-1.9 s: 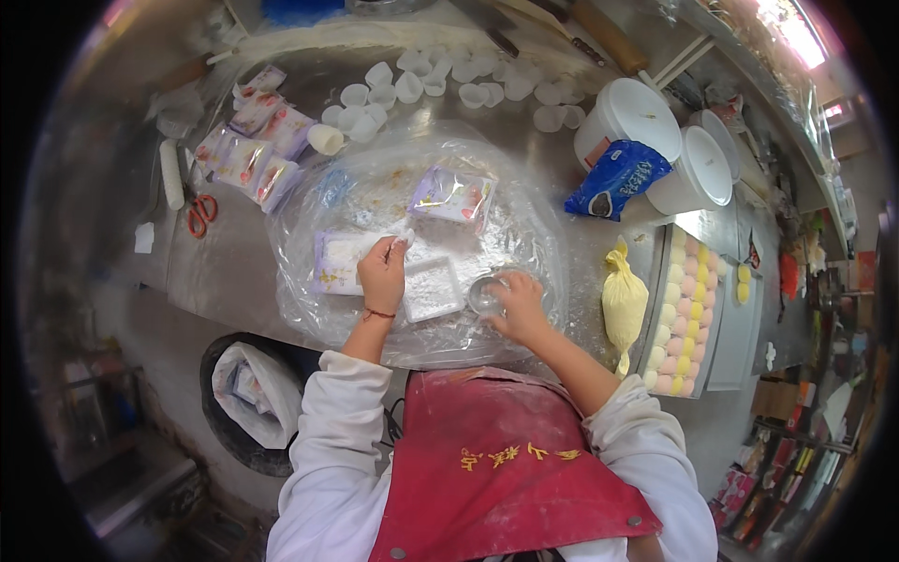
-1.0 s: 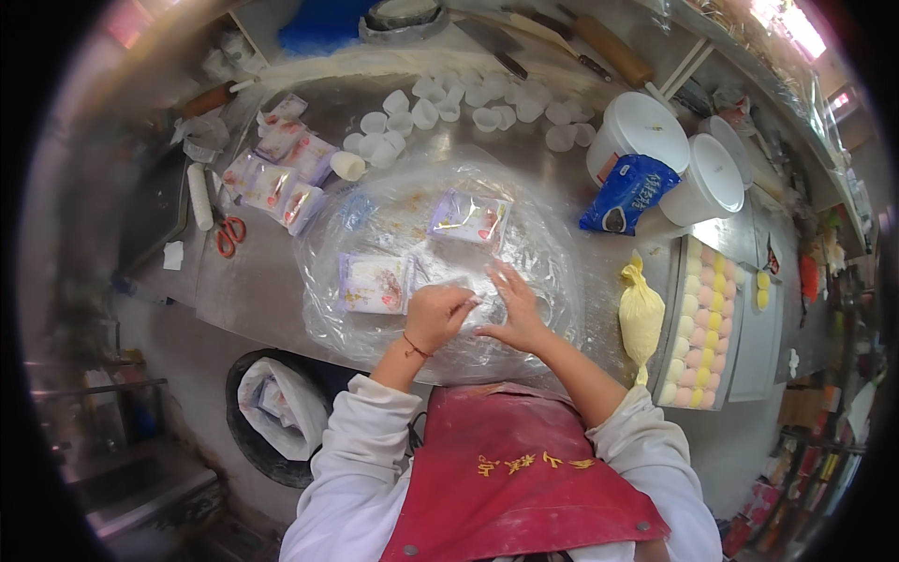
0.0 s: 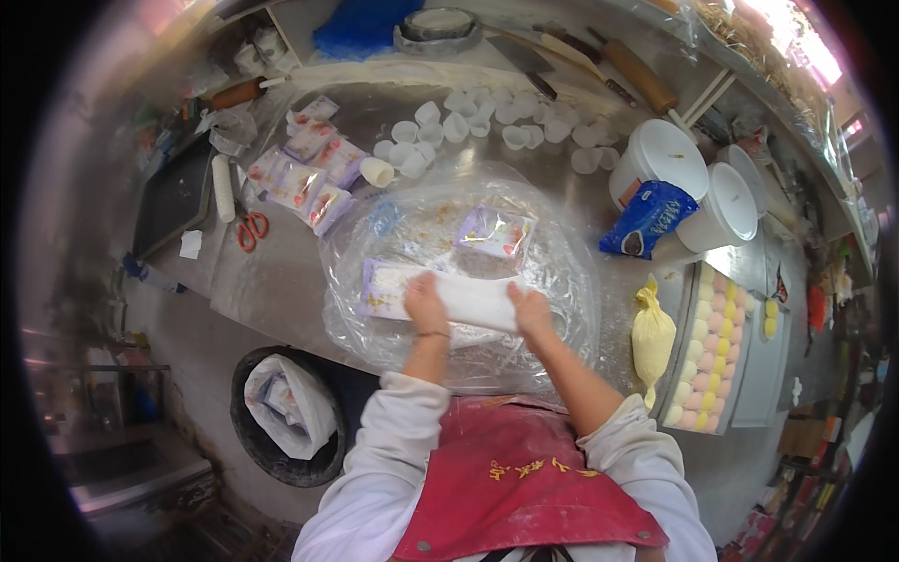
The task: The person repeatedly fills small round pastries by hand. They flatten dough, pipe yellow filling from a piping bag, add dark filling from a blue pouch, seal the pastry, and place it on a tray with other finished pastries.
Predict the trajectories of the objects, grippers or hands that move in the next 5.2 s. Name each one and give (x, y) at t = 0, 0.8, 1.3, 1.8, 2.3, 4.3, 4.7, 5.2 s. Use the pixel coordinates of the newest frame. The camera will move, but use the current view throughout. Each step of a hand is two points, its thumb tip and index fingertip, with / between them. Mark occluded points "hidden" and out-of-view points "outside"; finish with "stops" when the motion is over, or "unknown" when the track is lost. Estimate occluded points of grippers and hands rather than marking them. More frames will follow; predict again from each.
small round metal mold: (551, 323) (551, 323) (551, 323) (543, 339) (535, 352) hidden (545, 351) (545, 351)
white dough wrapper / pastry: (476, 301) (521, 319) (539, 360) (554, 324) (535, 350) hidden (545, 352) (545, 352)
yellow piping bag: (650, 339) (650, 339) (650, 339) (650, 339) (650, 339) (649, 346) (665, 313) (615, 308)
left hand: (427, 273)/(435, 275) (495, 296)/(513, 307) (521, 341)/(517, 332) (533, 343)/(537, 305) (518, 366)/(519, 331) (648, 308)/(647, 313) (654, 240)/(648, 268) (617, 244)/(603, 280)
right hand: (510, 287)/(507, 298) (535, 307)/(521, 317) (558, 334)/(552, 334) (554, 345)/(567, 310) (553, 365)/(552, 335) (633, 380)/(654, 354) (619, 360)/(651, 308) (558, 330)/(571, 293)

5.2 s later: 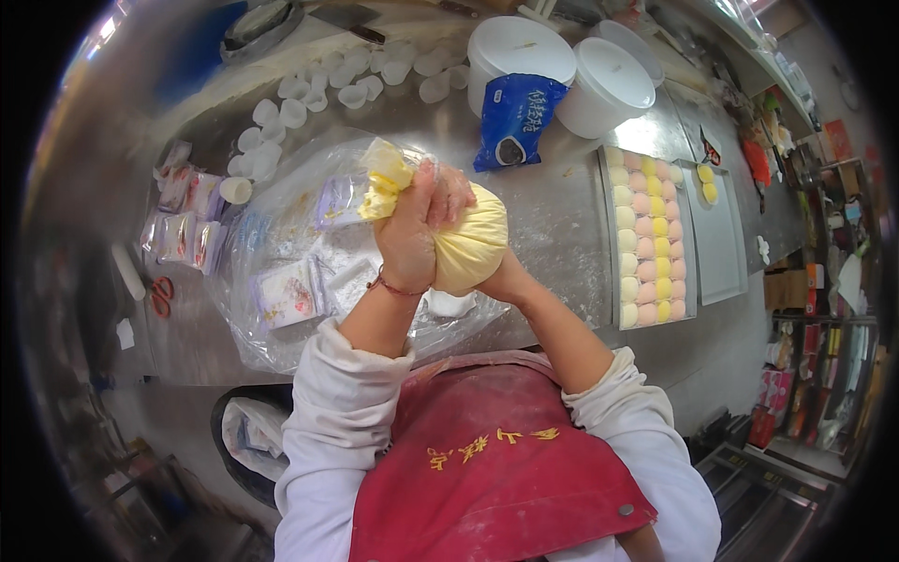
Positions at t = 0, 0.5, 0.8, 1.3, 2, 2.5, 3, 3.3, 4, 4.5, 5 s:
yellow piping bag: (465, 236) (465, 246) (464, 247) (453, 247) (462, 241) (467, 238) (538, 266) (560, 268) (568, 247) stops
blue cookie crumb pouch: (517, 121) (517, 121) (517, 121) (517, 121) (517, 121) (517, 121) (517, 121) (517, 121) (598, 100) (531, 244) (531, 288)
left hand: (430, 163)/(431, 210) (456, 210)/(466, 222) (465, 229)/(467, 208) (439, 206)/(443, 212) (439, 200)/(439, 222) (437, 198)/(436, 225) (534, 221)/(532, 226) (537, 242)/(512, 232) (575, 112)/(566, 108) (461, 254)/(467, 257) (491, 319)/(493, 298)
right hand: (443, 275)/(444, 231) (429, 258)/(443, 207) (426, 248)/(441, 207) (430, 251)/(439, 218) (432, 242)/(444, 219) (442, 246)/(451, 231) (536, 314)/(532, 298) (568, 310)/(571, 295) (550, 259)/(563, 234) (577, 259)/(566, 249) (565, 303)/(580, 290)

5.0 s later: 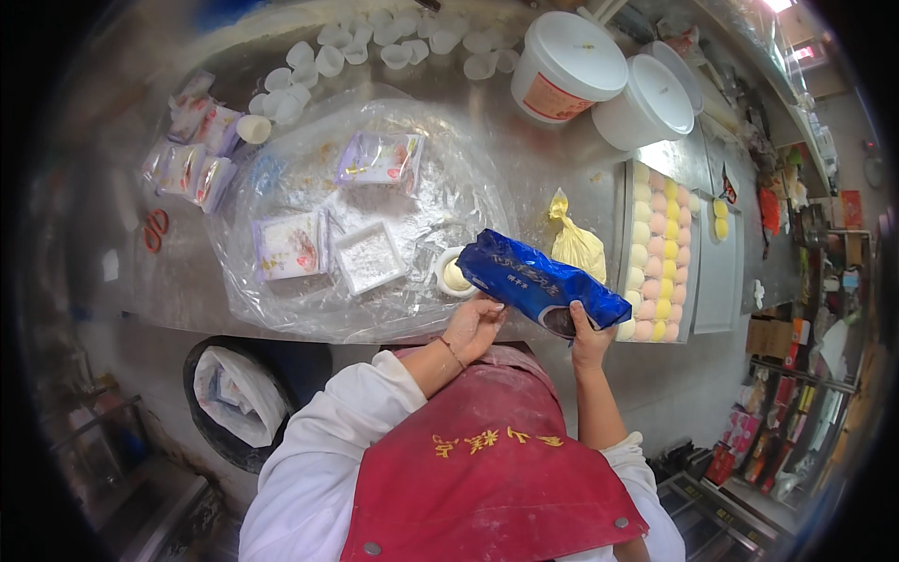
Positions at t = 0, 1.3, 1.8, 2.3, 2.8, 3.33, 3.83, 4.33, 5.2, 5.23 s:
blue cookie crumb pouch: (541, 284) (538, 280) (538, 280) (538, 281) (536, 280) (576, 256) (575, 114) (577, 126) stops
left hand: (496, 307)/(501, 286) (493, 309)/(499, 285) (490, 309)/(496, 287) (491, 309)/(493, 292) (491, 308)/(498, 285) (541, 287)/(536, 213) (582, 152)/(588, 96) (436, 270)/(445, 256) (422, 274)/(421, 269) (420, 274)/(418, 269)
right hand: (573, 304)/(589, 294) (564, 298)/(586, 284) (566, 294)/(585, 280) (573, 293)/(588, 283) (574, 292)/(586, 283) (581, 272)/(558, 261) (557, 166)/(543, 152) (492, 263)/(485, 259) (472, 275)/(477, 267) (472, 275)/(477, 267)

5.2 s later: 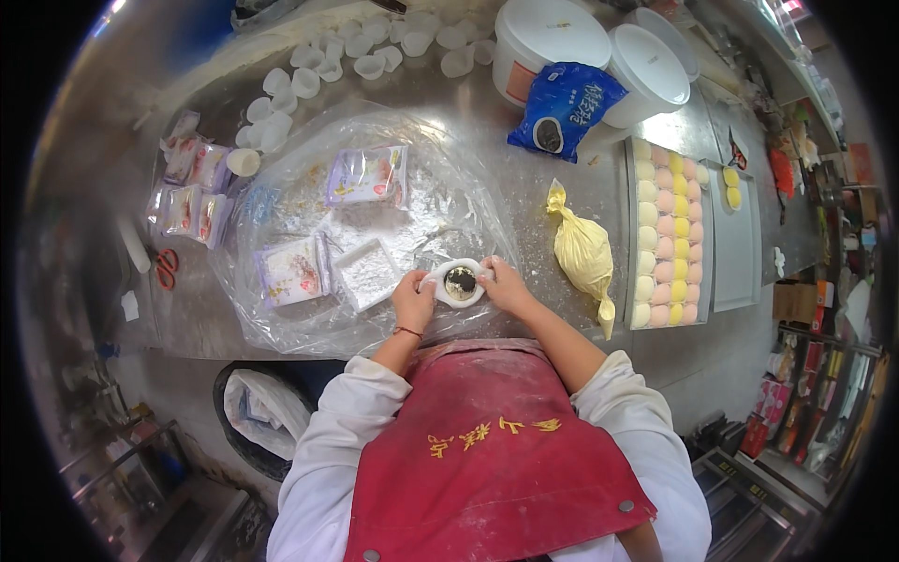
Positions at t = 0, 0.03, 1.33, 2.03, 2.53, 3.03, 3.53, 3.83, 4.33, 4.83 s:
left hand: (428, 280)/(426, 275) (426, 281)/(424, 275) (465, 287)/(460, 280) (454, 283)/(439, 270) (457, 280)/(450, 265) (450, 283)/(456, 279) (446, 281)/(454, 278) (447, 282)/(455, 278) (456, 293)/(455, 285) (451, 290)/(442, 287)
right hand: (477, 276)/(483, 267) (478, 275)/(483, 267) (480, 280)/(479, 275) (475, 276)/(475, 267) (465, 267)/(469, 261) (483, 288)/(477, 283) (483, 308)/(477, 292) (468, 288)/(468, 282) (466, 262)/(474, 261) (440, 274)/(435, 248)

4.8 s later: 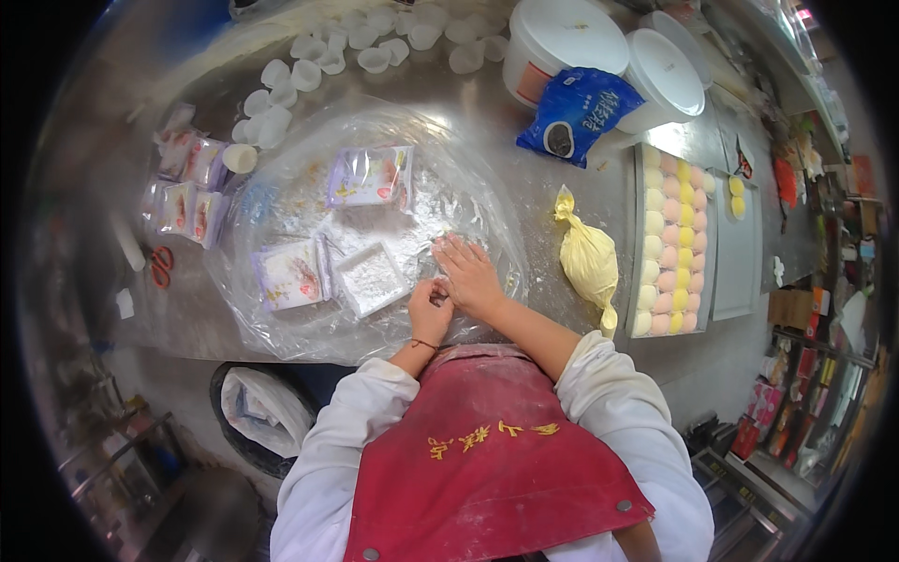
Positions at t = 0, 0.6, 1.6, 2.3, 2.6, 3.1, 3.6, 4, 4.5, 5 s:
small round metal mold: (463, 287) (465, 284) (465, 284) (457, 295) (453, 301) (446, 309) (459, 274) (444, 259) stops
white dough wrapper / pastry: (464, 285) (466, 286) (466, 286) hidden hidden hidden (378, 321) (400, 320) (644, 282) (722, 223)
white fluted paper liner: (374, 59) (374, 59) (471, 315) (469, 282) (458, 292) (436, 311) (383, 321) (399, 317) (618, 279) (705, 219)
left hand: (453, 293)/(445, 290) (461, 316)/(449, 310) (450, 298)/(453, 306) (460, 273)/(452, 266) (472, 273)/(466, 260) (433, 274)/(453, 262) (371, 290)/(382, 266) (364, 277)/(409, 251) (629, 245)/(639, 251) (708, 199)/(708, 208)
right hand: (443, 278)/(438, 251) (434, 141)/(424, 121) (481, 297)/(482, 304) (481, 262)/(489, 268) (474, 270)/(476, 268) (452, 338)/(457, 285) (462, 264)/(464, 255) (458, 282)/(467, 260) (634, 283)/(624, 278) (717, 235)/(713, 230)

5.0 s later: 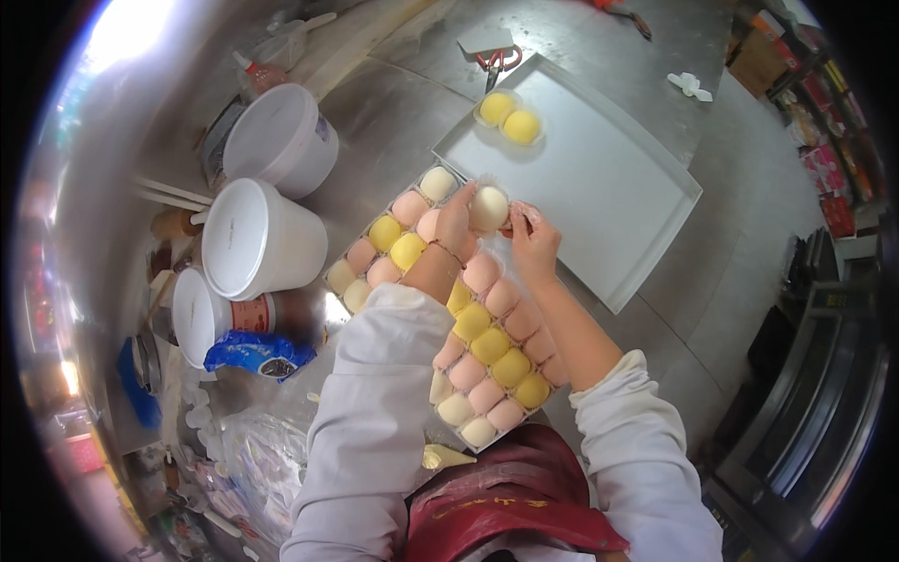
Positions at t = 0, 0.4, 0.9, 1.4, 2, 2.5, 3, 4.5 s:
white dough wrapper / pastry: (489, 209) (474, 206) (466, 212) (457, 203) (457, 203) hidden hidden hidden
white fluted paper liner: (489, 211) (474, 212) (464, 218) (462, 206) hidden hidden hidden hidden
left hand: (468, 185)/(487, 185) (453, 180)/(465, 187) (441, 164)/(451, 185) (380, 240)/(395, 237) (328, 492)/(325, 487) (304, 504)/(275, 492) (319, 513)/(278, 483) (309, 514)/(273, 487)
right hand: (517, 211)/(511, 208) (496, 217)/(491, 211) (480, 229)/(478, 226) (476, 217)/(476, 224) (426, 351)/(425, 337) (338, 486)/(338, 476) (332, 491)/(329, 480) (328, 504)/(327, 495)

